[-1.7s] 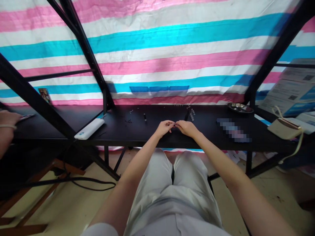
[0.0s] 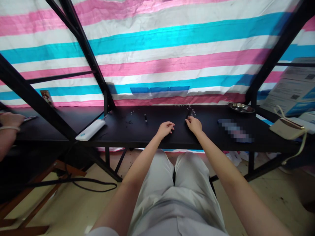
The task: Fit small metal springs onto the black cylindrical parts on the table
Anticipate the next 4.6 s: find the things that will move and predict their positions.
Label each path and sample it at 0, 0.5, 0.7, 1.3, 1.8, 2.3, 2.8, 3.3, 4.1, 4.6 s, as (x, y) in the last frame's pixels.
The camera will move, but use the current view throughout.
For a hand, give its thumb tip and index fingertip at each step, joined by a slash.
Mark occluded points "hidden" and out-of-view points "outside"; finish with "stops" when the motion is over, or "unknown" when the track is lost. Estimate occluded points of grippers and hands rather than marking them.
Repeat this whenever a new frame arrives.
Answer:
black cylindrical part: (146, 117) (146, 117) (146, 117) (146, 117) (146, 117) (146, 117) (149, 117) (168, 123) (172, 126) (172, 126)
small metal spring: (146, 121) (146, 121) (146, 121) (146, 121) (146, 121) (153, 121) (161, 122) (170, 122) (175, 125) (175, 125)
left hand: (173, 126)/(175, 126) (173, 126)/(175, 126) (173, 126)/(175, 126) (173, 126)/(174, 126) (162, 122)/(158, 115) (154, 120)/(142, 117) (153, 114)/(153, 116) (169, 123)/(169, 122) (172, 127)/(170, 125) (172, 127)/(170, 125)
right hand: (187, 120)/(187, 121) (189, 120)/(190, 121) (193, 121)/(195, 121) (192, 122)/(195, 123) (193, 119)/(199, 118) (194, 120)/(198, 119) (194, 118)/(198, 119) (179, 126)/(179, 122) (178, 127)/(176, 124) (178, 127)/(176, 125)

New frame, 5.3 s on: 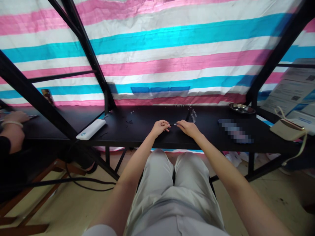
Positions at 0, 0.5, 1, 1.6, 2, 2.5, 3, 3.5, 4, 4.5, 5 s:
black cylindrical part: (172, 125) (172, 126) (174, 129) (187, 120) (187, 120) (187, 120) (187, 120) (187, 120) (187, 120) (186, 120) (183, 119)
small metal spring: (175, 125) (174, 125) hidden hidden hidden (190, 122) (193, 123) (193, 122) (194, 123) (192, 122) (187, 120)
left hand: (171, 125)/(168, 125) (172, 127)/(170, 125) (174, 130)/(174, 127) (170, 126)/(170, 125) (170, 126)/(170, 126) (170, 126)/(170, 126) (170, 126)/(170, 126) (173, 129)/(176, 122) (184, 126)/(189, 117) (184, 124)/(184, 122) (181, 120)/(182, 118)
right hand: (179, 126)/(177, 123) (177, 128)/(175, 125) (177, 129)/(174, 128) (186, 122)/(187, 122) (187, 122)/(188, 122) (189, 123)/(190, 124) (192, 124)/(195, 125) (192, 124)/(194, 125) (192, 123)/(194, 125) (191, 124)/(193, 125) (188, 123)/(189, 124)

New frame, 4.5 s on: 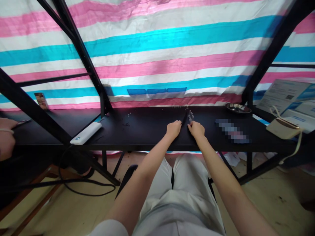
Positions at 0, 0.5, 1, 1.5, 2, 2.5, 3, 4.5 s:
black cylindrical part: (183, 122) (180, 121) (179, 121) (178, 121) (173, 121) (149, 118) (146, 119) (146, 119)
small metal spring: (189, 123) (184, 122) (183, 123) (181, 123) (176, 123) hidden hidden (146, 123)
left hand: (181, 125)/(182, 124) (178, 122)/(179, 120) (178, 122)/(179, 119) (179, 123)/(177, 118) (176, 122)/(174, 124) (150, 122)/(149, 122) (148, 122)/(146, 123) (183, 123)/(183, 121)
right hand: (189, 125)/(190, 126) (185, 125)/(186, 125) (184, 125)/(184, 125) (181, 125)/(181, 123) (180, 127)/(177, 121) (181, 126)/(178, 123) (181, 126)/(178, 123) (190, 123)/(193, 124)

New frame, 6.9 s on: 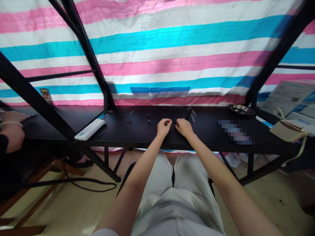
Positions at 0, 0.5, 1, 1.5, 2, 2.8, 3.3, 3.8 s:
black cylindrical part: (173, 122) (172, 122) (169, 120) (161, 117) (152, 117) stops
left hand: (171, 122)/(171, 122) (172, 123)/(170, 117) (173, 123)/(170, 120) (163, 121)/(162, 120) (153, 121)/(152, 120) (153, 120)/(152, 119) (153, 120)/(151, 120) (155, 121)/(154, 122)
right hand: (177, 125)/(177, 124) (174, 125)/(175, 125) (174, 126)/(172, 123) (174, 126)/(171, 124) (174, 126)/(171, 124) (175, 126)/(172, 125) (179, 123)/(178, 122) (196, 118)/(196, 115)

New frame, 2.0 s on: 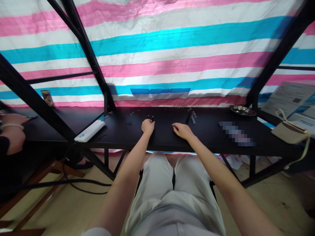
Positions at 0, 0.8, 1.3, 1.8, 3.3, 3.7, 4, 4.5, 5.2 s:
black cylindrical part: hidden hidden hidden (188, 118) (181, 119) (179, 122) (177, 122) (175, 123) (156, 118)
small metal spring: (194, 122) (194, 122) (194, 122) (196, 118) (186, 119) (182, 123) (180, 123) (178, 124) hidden
left hand: (154, 122)/(152, 122) (154, 121)/(152, 121) (154, 121)/(152, 121) (156, 123)/(154, 124) (180, 119)/(180, 117) (178, 123)/(178, 121) (178, 124)/(177, 122) (177, 125)/(175, 125) (158, 122)/(156, 122)
right hand: (175, 128)/(172, 125) (175, 128)/(172, 126) (180, 124)/(179, 124) (196, 120)/(196, 116) (188, 123)/(188, 123) (182, 124)/(182, 124) (180, 125)/(181, 125) (177, 126)/(178, 126) (178, 126)/(178, 127)

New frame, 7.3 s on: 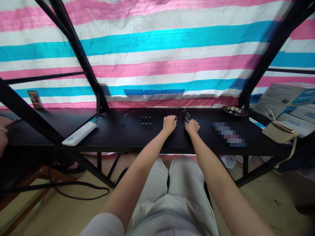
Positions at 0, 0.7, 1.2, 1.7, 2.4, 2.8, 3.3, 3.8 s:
black cylindrical part: (177, 119) (167, 122) stops
small metal spring: hidden hidden hidden (186, 119) (187, 119) (180, 121) (177, 123) (174, 121)
left hand: (176, 120)/(177, 119) (166, 124)/(166, 122) stops
right hand: (186, 123)/(189, 122) (187, 123)/(190, 122) (188, 123)/(189, 122) (186, 123)/(189, 123) (188, 121)/(188, 119) (181, 120)/(181, 120) (177, 124)/(178, 124) (176, 123)/(175, 120)

